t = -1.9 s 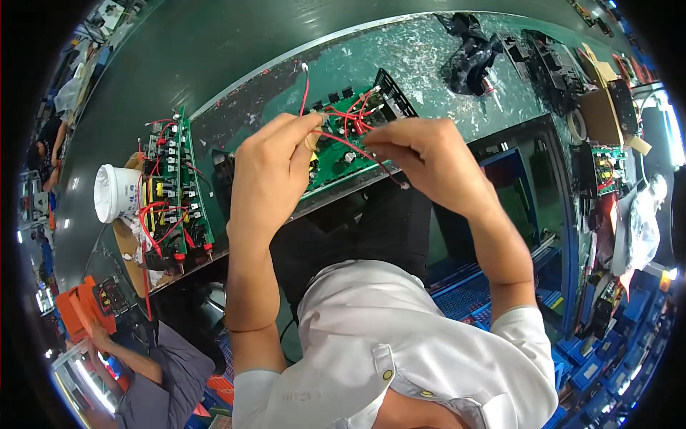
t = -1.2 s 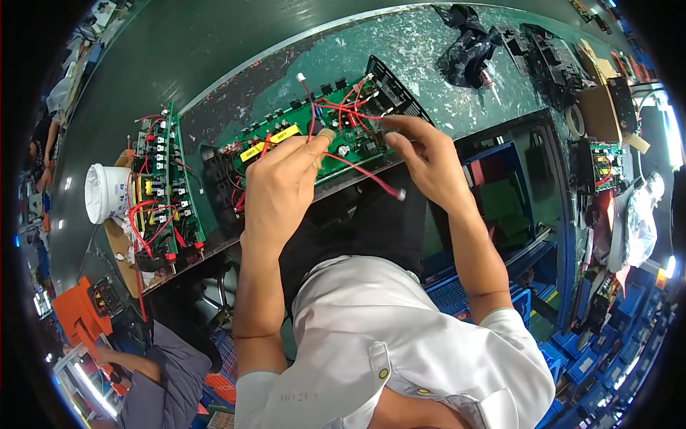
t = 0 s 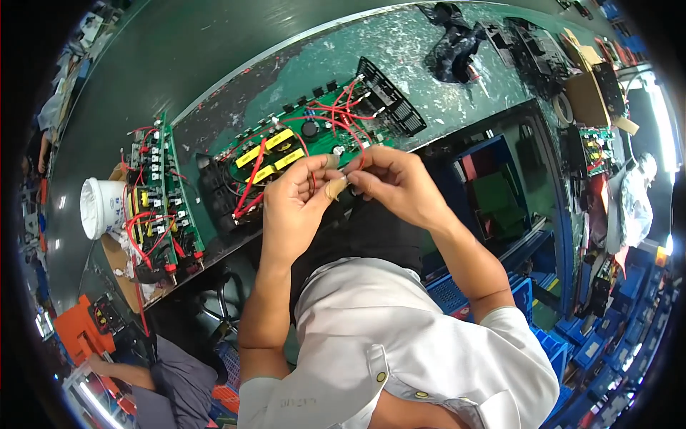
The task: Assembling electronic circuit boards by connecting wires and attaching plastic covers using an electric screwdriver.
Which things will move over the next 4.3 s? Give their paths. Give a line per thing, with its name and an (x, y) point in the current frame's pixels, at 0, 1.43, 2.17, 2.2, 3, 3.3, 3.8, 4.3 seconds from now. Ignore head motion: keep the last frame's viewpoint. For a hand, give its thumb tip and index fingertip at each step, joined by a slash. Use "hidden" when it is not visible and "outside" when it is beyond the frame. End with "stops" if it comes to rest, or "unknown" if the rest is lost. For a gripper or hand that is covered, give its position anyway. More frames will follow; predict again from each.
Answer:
left hand: (337, 182)/(332, 161) (320, 177)/(322, 159) (342, 191)/(327, 161) (345, 191)/(331, 161) (343, 189)/(341, 173) (349, 193)/(338, 172) (329, 158)/(338, 130) (337, 160)/(338, 136)
right hand: (351, 178)/(350, 176) (382, 142)/(385, 123) (366, 156)/(356, 158) (365, 159)/(356, 161) (359, 188)/(356, 181) (365, 190)/(361, 188) (376, 144)/(383, 140) (374, 146)/(383, 139)

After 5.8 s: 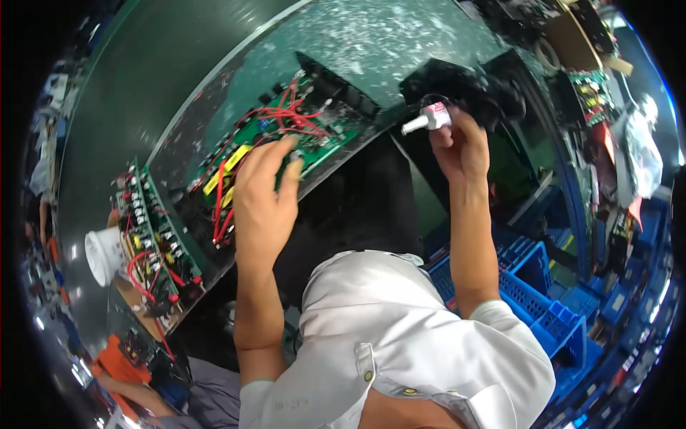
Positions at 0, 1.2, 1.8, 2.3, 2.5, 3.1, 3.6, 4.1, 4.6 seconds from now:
green circuit board with red wires and black end panels: (268, 150) (268, 150) (268, 150) (268, 150) (268, 150) (265, 165) (264, 162) (265, 150) (191, 103)
glue bottle wrapped in black plastic: (456, 97) (402, 143) (399, 149) (410, 142) (451, 54) (406, 4) stops
left hand: (295, 163)/(292, 142) (300, 167)/(311, 132) (300, 164)/(311, 132) (297, 183)/(302, 144) (202, 227)/(178, 200) (209, 219)/(172, 206) (207, 215)/(194, 214) (214, 203)/(209, 212) (157, 184)/(169, 188)
right hand: (455, 107)/(447, 109) (387, 152)/(375, 139) (378, 161)/(379, 124) (384, 130)/(382, 108) (448, 86)/(433, 63) (436, 1)/(445, 2) (384, 63)/(377, 60) (387, 66)/(381, 61) (387, 64)/(383, 61)

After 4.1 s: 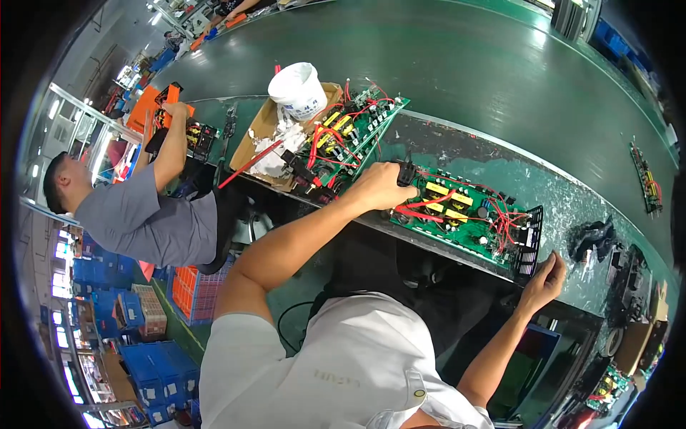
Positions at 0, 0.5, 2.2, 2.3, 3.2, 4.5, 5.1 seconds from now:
green circuit board with red wires and black end panels: (466, 212) (493, 151) hidden hidden (259, 122) stops
green circuit board with yellow transformers and red wires: (646, 177) (646, 177) (620, 155) (623, 156) (490, 228) (476, 209) (476, 209)
black vented plastic cover: hidden hidden hidden hidden hidden (626, 265) (555, 216)
left hand: (414, 191)/(399, 187) (424, 141)/(414, 148) unknown
right hand: (552, 258)/(552, 252) (553, 257)/(553, 253) (634, 180)/(634, 192) (636, 184)/(637, 194) (503, 151)/(494, 144) (627, 252)/(635, 250) (546, 231)/(575, 201)

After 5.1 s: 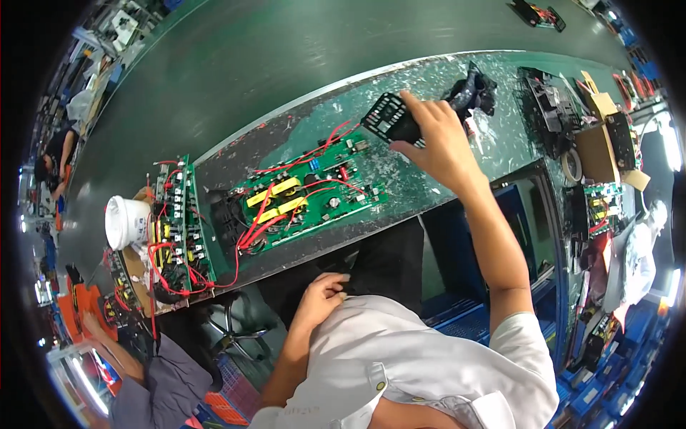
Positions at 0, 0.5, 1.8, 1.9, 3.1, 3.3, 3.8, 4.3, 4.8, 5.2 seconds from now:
black vented plastic cover: (397, 123) (415, 138) (387, 132) (392, 131) (382, 138) (377, 132) (377, 129) (379, 132) (376, 142) (380, 141)
left hand: (345, 299)/(347, 281) (334, 171)/(326, 143) (355, 144)/(359, 130) (358, 143)/(361, 129) (272, 157)/(273, 147) (327, 141)/(327, 120) (355, 160)/(359, 145) (354, 166)/(361, 153) (356, 177)/(360, 164) (364, 169)/(364, 156)
right hand: (400, 144)/(407, 91) (412, 155)/(420, 115) (380, 142)/(380, 112) (383, 140)/(383, 111) (378, 145)/(383, 117) (375, 139)/(375, 116) (373, 138)/(368, 119) (373, 141)/(371, 120) (374, 154)/(373, 127) (376, 150)/(380, 119)

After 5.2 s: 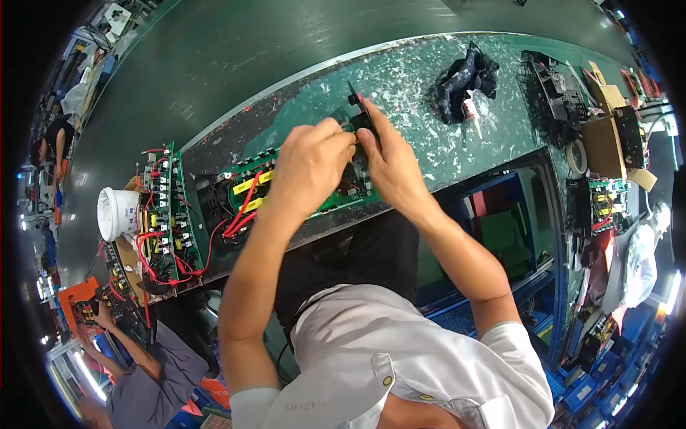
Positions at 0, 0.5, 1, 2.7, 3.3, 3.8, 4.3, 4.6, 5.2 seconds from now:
black vented plastic cover: (363, 120) (373, 115) (373, 115) (373, 115) (373, 115) (373, 115) (374, 135) stops
left hand: (350, 150)/(351, 137) (347, 111)/(347, 91) (330, 95)/(339, 91) (381, 173)/(380, 151) (358, 167)/(364, 157) (346, 152)/(350, 141) (342, 128)/(340, 118) (344, 131)/(345, 120) (345, 131)/(345, 122)
right hand: (364, 130)/(368, 97) (353, 183)/(348, 162) (382, 161)/(372, 153) (388, 158)/(383, 150) (386, 160)/(380, 168) (377, 128)/(386, 110) (371, 142)/(369, 105) unknown

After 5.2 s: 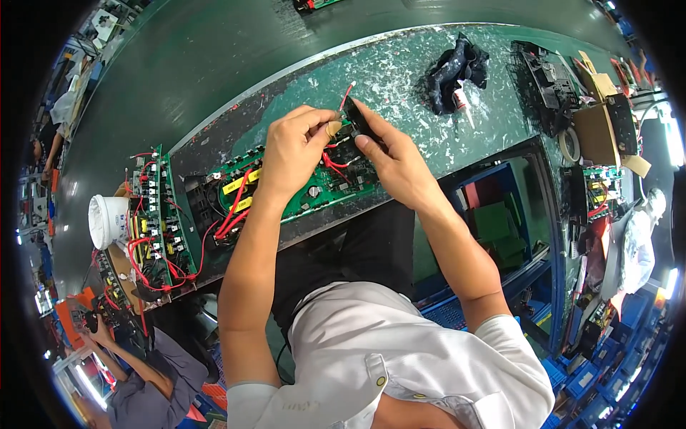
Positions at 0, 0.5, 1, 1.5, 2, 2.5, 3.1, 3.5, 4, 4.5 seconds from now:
black vented plastic cover: (363, 129) (360, 136) (362, 129) (364, 128) (363, 133) (361, 131) (356, 138) (371, 139) (346, 147) (346, 147)
left hand: (334, 126)/(335, 117) (334, 127)/(334, 120) (324, 135)/(322, 76) (336, 132)/(339, 120) (334, 130)/(330, 119) (333, 128)/(332, 118) (335, 127)/(334, 117) (268, 226)/(245, 218) (315, 295)/(308, 292) (217, 277)/(179, 255)
right hand: (358, 140)/(355, 105) (352, 147)/(354, 107) (344, 134)/(348, 122) (348, 126)/(349, 123) (362, 142)/(358, 111) (363, 140)/(358, 108) (358, 148)/(351, 111) (373, 146)/(377, 103) (316, 145)/(299, 123) (355, 80)/(342, 72)

